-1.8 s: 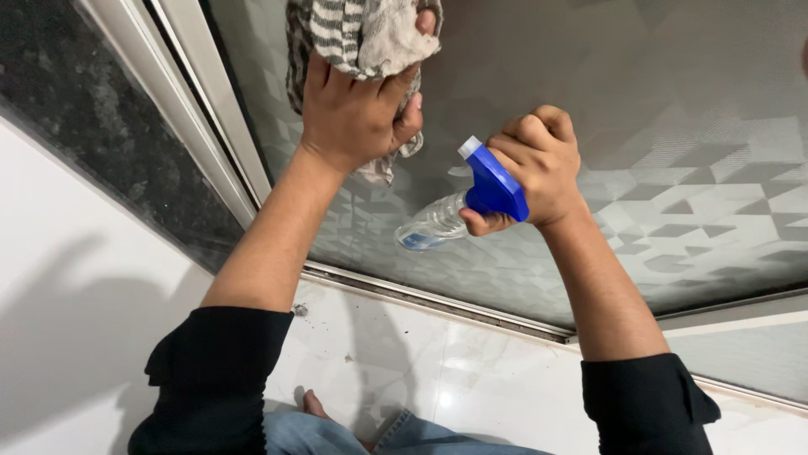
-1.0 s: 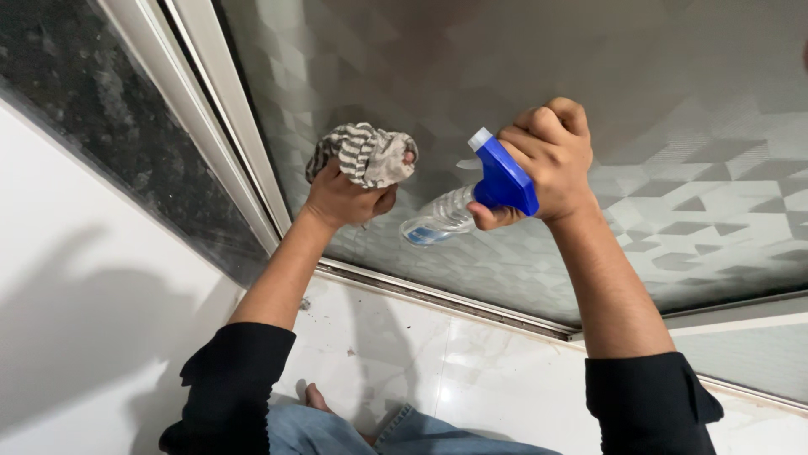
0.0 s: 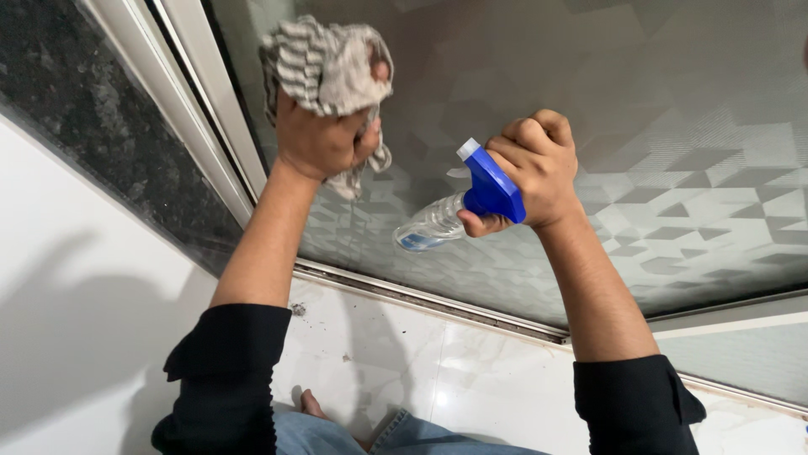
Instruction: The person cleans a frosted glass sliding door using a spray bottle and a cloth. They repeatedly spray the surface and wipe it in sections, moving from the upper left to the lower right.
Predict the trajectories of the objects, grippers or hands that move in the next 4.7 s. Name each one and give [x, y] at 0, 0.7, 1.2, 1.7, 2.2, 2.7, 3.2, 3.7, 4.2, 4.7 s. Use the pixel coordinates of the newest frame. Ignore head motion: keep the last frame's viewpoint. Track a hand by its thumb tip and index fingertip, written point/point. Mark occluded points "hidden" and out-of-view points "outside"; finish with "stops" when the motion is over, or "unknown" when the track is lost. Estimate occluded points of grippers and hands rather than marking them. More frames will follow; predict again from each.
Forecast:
striped grey and white cloth: [328, 76] [328, 130] [323, 50] [279, 97] [270, 132] outside [377, 133] [401, 158] [241, 49] [350, 87]
left hand: [376, 118]/[384, 73] [372, 170]/[377, 133] [345, 44]/outside [347, 136]/[324, 78] [326, 162]/[304, 113] [308, 46]/outside [397, 176]/[412, 147] [407, 197]/[422, 170] [351, 112]/[295, 22] [420, 138]/[410, 85]
right hand: [451, 204]/[480, 157] [451, 206]/[480, 162] [453, 208]/[483, 163] [448, 209]/[476, 164] [448, 213]/[474, 164] [446, 214]/[478, 170] [448, 220]/[476, 174] [452, 219]/[484, 177] [458, 222]/[492, 183] [460, 222]/[495, 179]

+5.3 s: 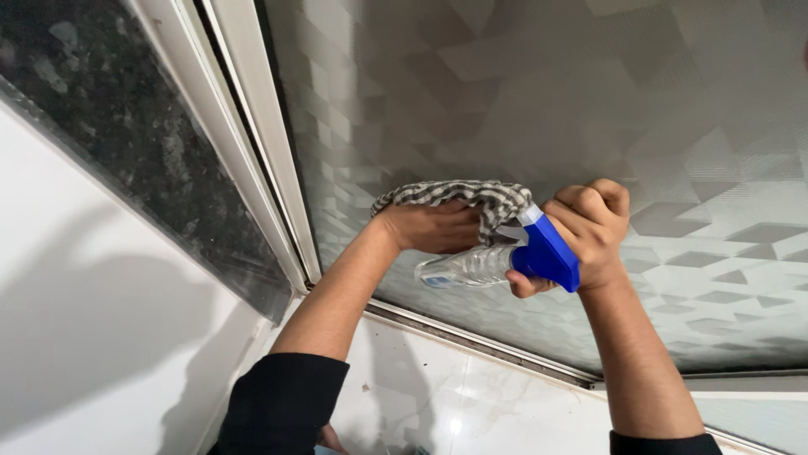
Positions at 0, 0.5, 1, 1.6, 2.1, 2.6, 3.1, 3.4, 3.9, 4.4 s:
striped grey and white cloth: [461, 196] [319, 116] [428, 232] [326, 111] [497, 177] [439, 163] [334, 131] [410, 151] [474, 184] [355, 149]
clear spray bottle with blue trigger head: [500, 262] [507, 264] [501, 269] [508, 267] [502, 273] [504, 282] stops
left hand: [475, 237]/[499, 221] [406, 161]/[361, 96] [434, 266]/[437, 261] [409, 154]/[361, 88] [499, 230]/[518, 206] [477, 206]/[488, 174] [405, 164]/[376, 113] [466, 186]/[469, 134] [502, 226]/[523, 199] [421, 195]/[401, 131]
right hand: [501, 267]/[542, 226] [509, 266]/[547, 228] [500, 271]/[533, 229] [506, 266]/[534, 220] [501, 274]/[530, 227] [504, 284]/[531, 241] [501, 282]/[531, 244] [503, 287]/[529, 246] [500, 285]/[529, 241] [503, 282]/[530, 239]

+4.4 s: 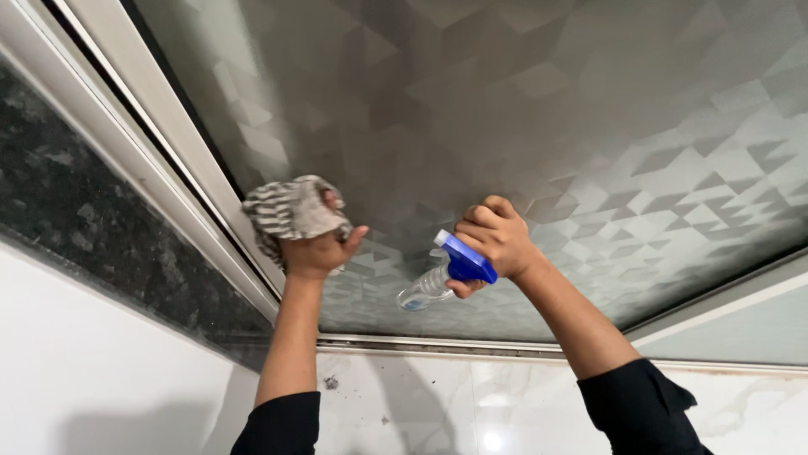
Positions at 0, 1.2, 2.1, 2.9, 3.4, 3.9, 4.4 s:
striped grey and white cloth: [297, 212] [404, 222] [263, 215] [340, 224] [291, 215] [391, 213] [263, 218]
left hand: [365, 230]/[329, 186] [442, 252]/[446, 218] [351, 223]/[285, 190] [400, 242]/[372, 201] [370, 222]/[320, 190] [425, 240]/[429, 213] [340, 227]/[290, 193]

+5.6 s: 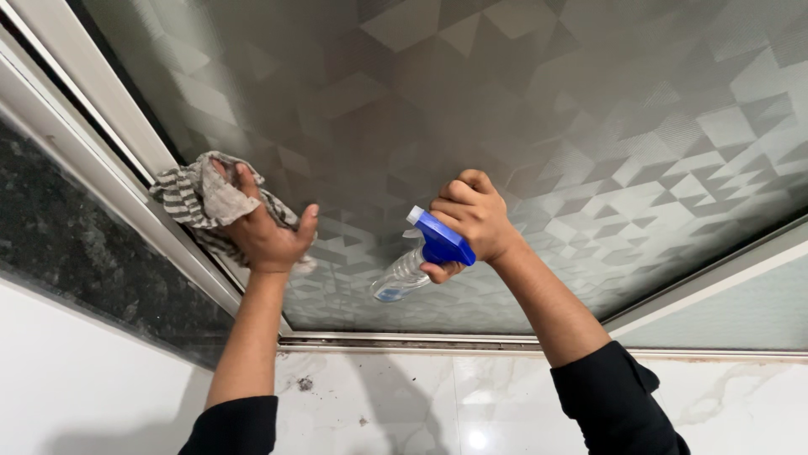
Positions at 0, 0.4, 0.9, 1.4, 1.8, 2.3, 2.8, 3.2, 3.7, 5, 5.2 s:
striped grey and white cloth: [208, 198] [278, 185] [381, 194] [234, 220] [331, 211] [314, 201] [302, 204] [383, 188] [403, 196] [435, 190] [407, 149]
clear spray bottle with blue trigger head: [422, 259] [422, 258] [428, 261] [445, 254] [480, 254] [502, 276] [496, 285] [489, 286] [536, 254] [547, 240] [548, 240]
left hand: [312, 206]/[241, 168] [366, 207]/[321, 155] [410, 239]/[413, 202] [335, 226]/[261, 194] [394, 237]/[378, 188] [401, 208]/[347, 169] [394, 206]/[330, 172] [459, 222]/[427, 169] [474, 227]/[450, 176] [454, 235]/[454, 211] [454, 178]/[453, 152]
right hand: [418, 259]/[432, 218] [418, 259]/[433, 218] [428, 263]/[433, 222] [452, 256]/[426, 226] [479, 241]/[466, 213] [501, 251]/[502, 258] [492, 267]/[492, 262] [487, 266]/[487, 254] [531, 240]/[529, 228] [545, 220]/[548, 210] [547, 220]/[548, 209]

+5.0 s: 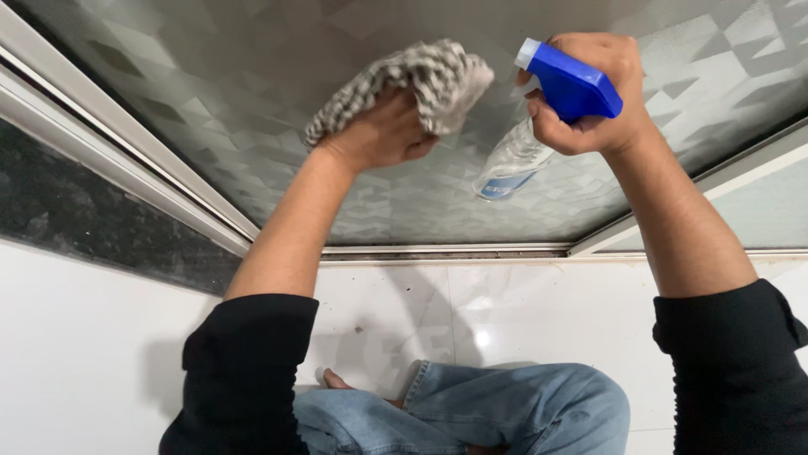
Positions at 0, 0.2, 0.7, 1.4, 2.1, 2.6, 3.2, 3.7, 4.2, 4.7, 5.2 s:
striped grey and white cloth: [410, 82] [360, 15] [411, 44] [397, 39] [421, 115] outside [419, 116] [376, 8] [444, 72] [435, 43] [414, 142]
clear spray bottle with blue trigger head: [537, 130] [538, 131] [537, 130] [533, 130] [534, 136] [533, 141] [530, 144] [540, 144] [541, 144] [475, 153] [456, 166]
left hand: [434, 138]/[435, 110] [423, 55]/[421, 17] [444, 105]/[445, 62] [438, 103]/[429, 71] [438, 162]/[439, 144] [460, 28]/outside [442, 160]/[450, 125] [491, 55]/outside [478, 131]/[481, 103] [483, 111]/[450, 71] [482, 194]/[440, 147]
right hand: [535, 104]/[540, 90] [538, 104]/[540, 89] [540, 103]/[540, 89] [535, 104]/[541, 93] [539, 109]/[543, 92] [536, 118]/[543, 99] [537, 122]/[541, 105] [543, 123]/[548, 105] [543, 127]/[544, 105] [471, 157]/[448, 89] [439, 142]/[454, 99]

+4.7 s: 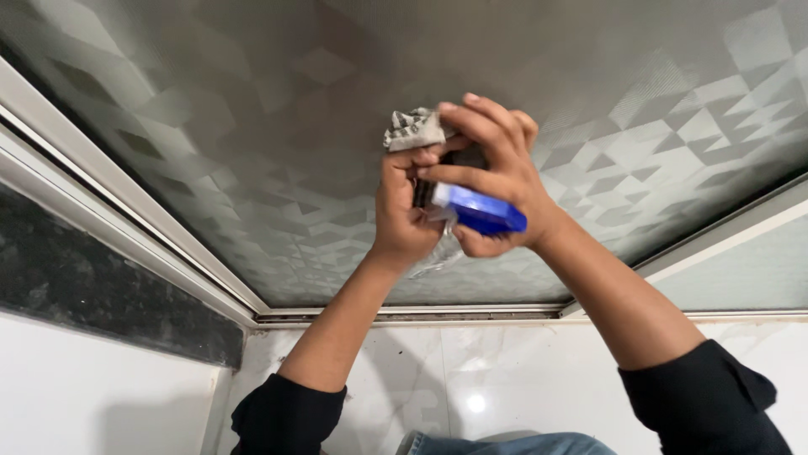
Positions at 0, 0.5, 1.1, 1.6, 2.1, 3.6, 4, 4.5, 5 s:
striped grey and white cloth: [417, 134] [401, 211] [443, 205] [437, 178] [589, 61] [434, 161] [534, 176] [434, 169] [576, 170]
clear spray bottle with blue trigger head: [454, 227] [439, 234] [409, 241] [385, 231] [360, 197] [357, 218] [354, 217] [366, 220] [361, 218]
left hand: [460, 189]/[431, 157] [465, 257]/[425, 216] [438, 264]/[388, 204] [412, 256]/[368, 183] [380, 212]/[364, 155] [386, 210]/[373, 194] [382, 208]/[380, 189] [393, 213]/[386, 190] [386, 212]/[386, 185]
right hand: [450, 231]/[429, 173] [423, 216]/[435, 179] [452, 252]/[439, 247] [457, 214]/[450, 189] [521, 137]/[586, 65] [437, 197]/[435, 161] [522, 209]/[529, 169] [431, 200]/[429, 160] [542, 209]/[565, 152]

